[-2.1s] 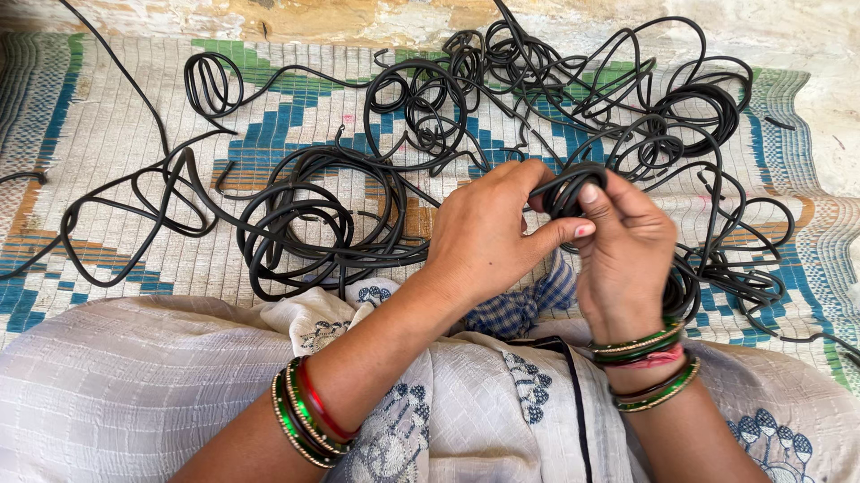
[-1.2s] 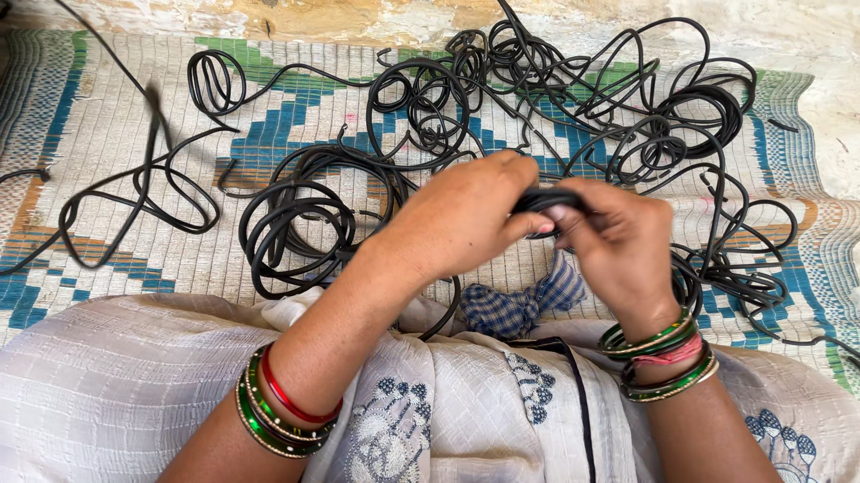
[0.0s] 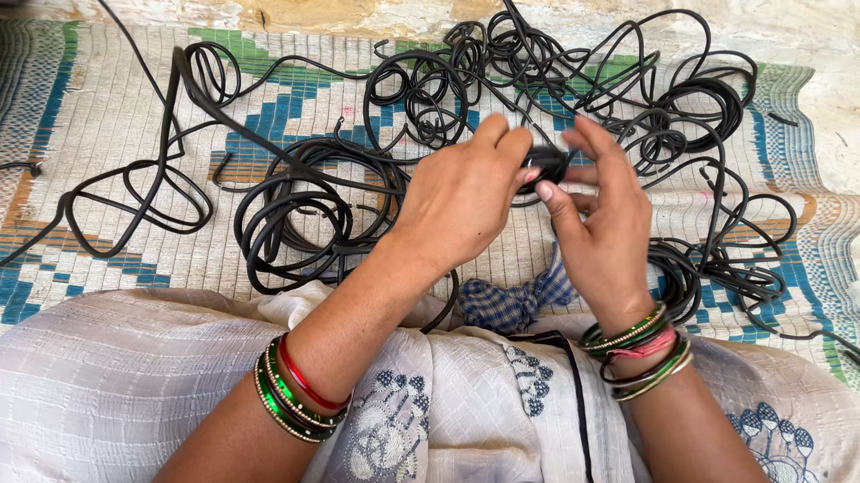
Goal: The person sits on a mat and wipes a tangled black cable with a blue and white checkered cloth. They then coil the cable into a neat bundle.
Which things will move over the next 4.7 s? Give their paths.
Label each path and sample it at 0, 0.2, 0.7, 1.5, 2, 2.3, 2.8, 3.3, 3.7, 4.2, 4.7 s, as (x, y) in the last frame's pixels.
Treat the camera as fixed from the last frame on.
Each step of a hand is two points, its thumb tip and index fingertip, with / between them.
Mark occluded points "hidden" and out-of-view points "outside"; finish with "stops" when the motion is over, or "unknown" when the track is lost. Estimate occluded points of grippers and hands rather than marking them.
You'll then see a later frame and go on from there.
black cable: (544, 166) (537, 188) (561, 171) (574, 157) (545, 177) (553, 192) (583, 181) (575, 177) (557, 178) (573, 179) (642, 151)
left hand: (533, 174)/(516, 157) (527, 201)/(516, 177) (550, 185)/(515, 162) (565, 182)/(549, 152) (536, 185)/(512, 175) (539, 200)/(523, 179) (537, 190)/(513, 185) (585, 195)/(555, 170) (535, 192)/(521, 173) (467, 184)/(432, 163) (556, 188)/(524, 201)
right hand: (544, 187)/(567, 134) (538, 201)/(541, 161) (584, 175)/(588, 152) (588, 182)/(583, 165) (550, 195)/(566, 133) (563, 195)/(556, 161) (596, 181)/(598, 149) (574, 186)/(574, 165) (549, 200)/(561, 150) (587, 188)/(587, 167) (652, 159)/(650, 148)

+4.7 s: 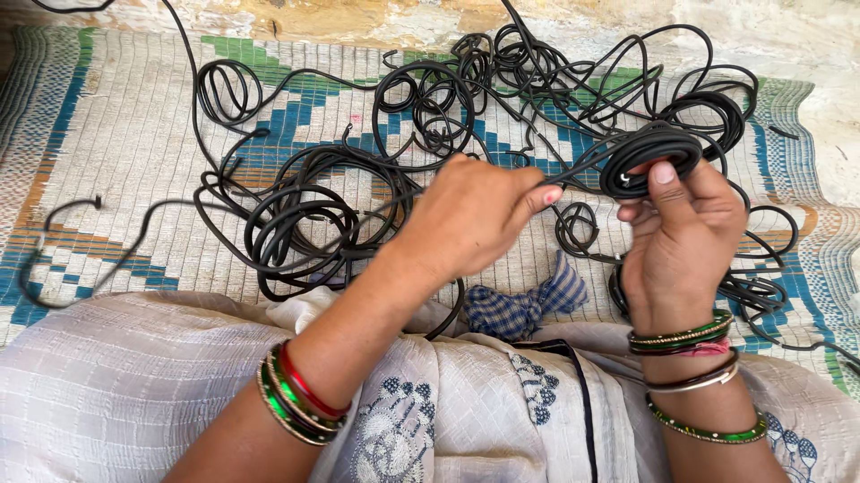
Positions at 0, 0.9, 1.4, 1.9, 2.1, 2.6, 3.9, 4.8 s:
black cable: (648, 156) (586, 175) (554, 179) (558, 190) (554, 195) (597, 180) (551, 171) (613, 166)
left hand: (561, 191)/(529, 204) (576, 206)/(561, 174) (540, 194)/(536, 174) (546, 200)/(531, 185) (543, 206)/(528, 191) (536, 188)/(498, 190) (542, 185)/(522, 181) (571, 206)/(542, 189)
right hand: (658, 163)/(656, 152) (573, 195)/(550, 188) (562, 203)/(558, 151) (564, 196)/(575, 171) (559, 204)/(565, 175) (613, 182)/(615, 153) (563, 196)/(579, 149) (636, 168)/(645, 147)

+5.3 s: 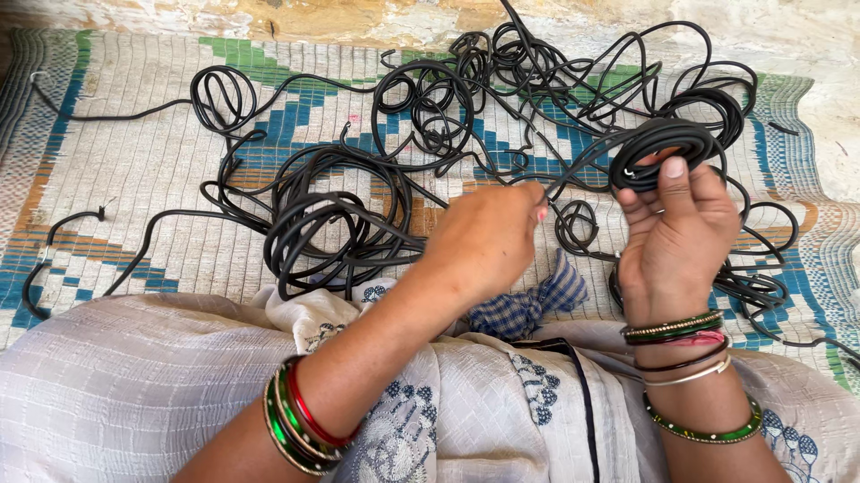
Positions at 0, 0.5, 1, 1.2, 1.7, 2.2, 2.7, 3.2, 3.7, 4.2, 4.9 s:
black cable: (656, 148) (627, 151) (578, 164) (563, 158) (562, 192) (603, 171) (685, 136) (591, 166) (564, 224) (582, 196) (582, 185)
left hand: (539, 207)/(534, 210) (578, 218)/(559, 176) (579, 196)/(565, 165) (557, 178)/(537, 164) (552, 214)/(535, 189) (551, 197)/(516, 190) (373, 108)/(348, 113) (344, 2)/outside (487, 163)/(505, 94) (488, 151)/(508, 78) (579, 203)/(570, 180)
right hand: (677, 157)/(666, 156) (625, 171)/(600, 166) (574, 182)/(560, 170) (557, 180)/(536, 175) (565, 205)/(561, 168) (629, 173)/(633, 143) (700, 140)/(709, 118) (592, 174)/(590, 153) (571, 220)/(568, 202) (604, 190)/(607, 172) (600, 182)/(599, 162)

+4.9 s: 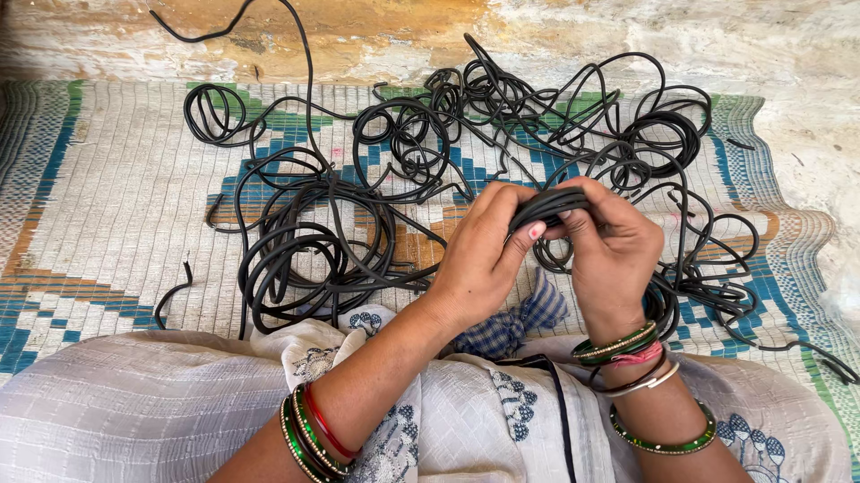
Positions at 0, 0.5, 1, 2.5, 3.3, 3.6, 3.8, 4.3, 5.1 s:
black cable: (546, 208) (517, 209) (515, 227) (531, 200) (518, 227) (555, 205) (556, 202) (537, 204) (553, 201)
left hand: (541, 225)/(533, 204) (515, 222)/(493, 213) (519, 241)/(494, 225) (520, 199)/(511, 227) (524, 240)/(502, 226) (514, 220)/(489, 210) (533, 213)/(526, 195) (532, 220)/(507, 207) (539, 221)/(502, 213)
right hand: (562, 204)/(561, 185) (516, 222)/(519, 189) (526, 227)/(523, 203) (531, 213)/(520, 206) (533, 230)/(531, 203) (571, 207)/(575, 181) (568, 204)/(575, 181) (527, 214)/(524, 198) (567, 200)/(572, 180)

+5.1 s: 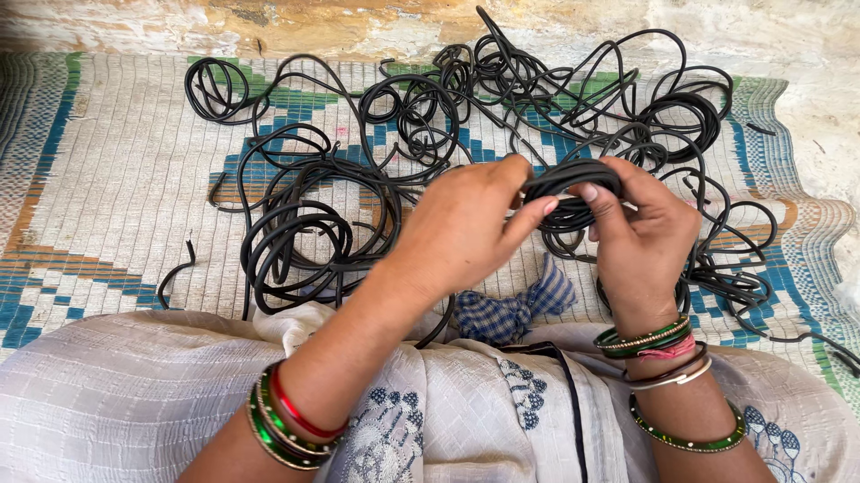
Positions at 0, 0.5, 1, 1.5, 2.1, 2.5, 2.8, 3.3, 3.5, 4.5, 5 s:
black cable: (570, 185) (545, 185) (524, 215) (564, 183) (540, 205) (554, 201) (580, 176) (552, 179) (534, 208) (566, 196) (580, 186)
left hand: (555, 206)/(516, 197) (543, 189)/(525, 190) (528, 221)/(497, 202) (560, 201)/(512, 197) (524, 209)/(503, 190) (540, 221)/(510, 195) (565, 198)/(514, 190) (530, 193)/(507, 182) (499, 212)/(499, 206) (557, 208)/(515, 193) (569, 224)/(545, 189)
right hand: (584, 186)/(589, 164) (546, 193)/(543, 177) (534, 214)/(543, 186) (581, 185)/(583, 166) (533, 218)/(546, 160) (563, 205)/(568, 180) (592, 187)/(598, 163) (541, 201)/(547, 171) (532, 217)/(546, 163) (576, 202)/(581, 172) (595, 192)/(603, 168)

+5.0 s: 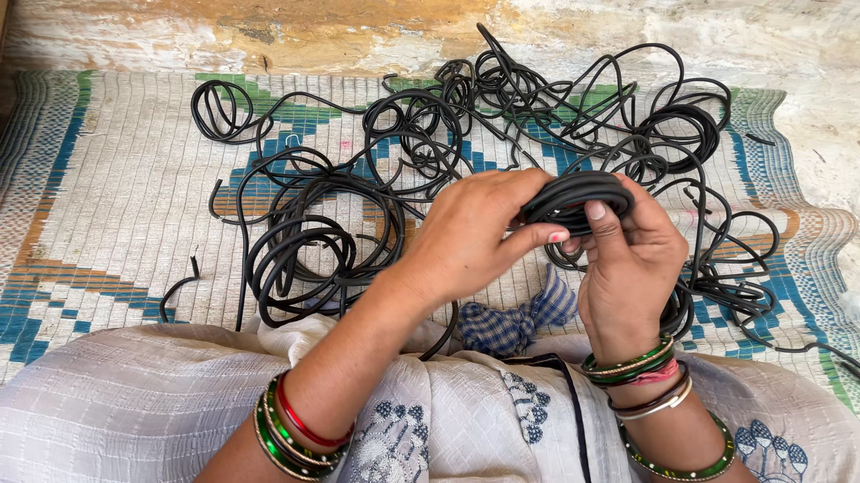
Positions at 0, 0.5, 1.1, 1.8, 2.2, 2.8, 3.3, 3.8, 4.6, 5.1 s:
black cable: (575, 197) (546, 203) (573, 194) (611, 178) (569, 191) (544, 221) (565, 205) (576, 195) (538, 205) (556, 204)
left hand: (565, 235)/(541, 201) (529, 226)/(510, 205) (554, 211)/(542, 141) (578, 228)/(559, 163) (554, 214)/(539, 179) (528, 241)/(508, 214) (562, 242)/(546, 184) (553, 232)/(478, 201) (509, 213)/(499, 198) (531, 217)/(527, 183)
right hand: (590, 203)/(597, 179) (548, 225)/(564, 163) (593, 199)/(598, 176) (623, 191)/(617, 179) (568, 209)/(553, 201) (544, 232)/(545, 203) (567, 213)/(567, 196) (585, 199)/(584, 184) (543, 226)/(559, 170) (564, 211)/(571, 190)

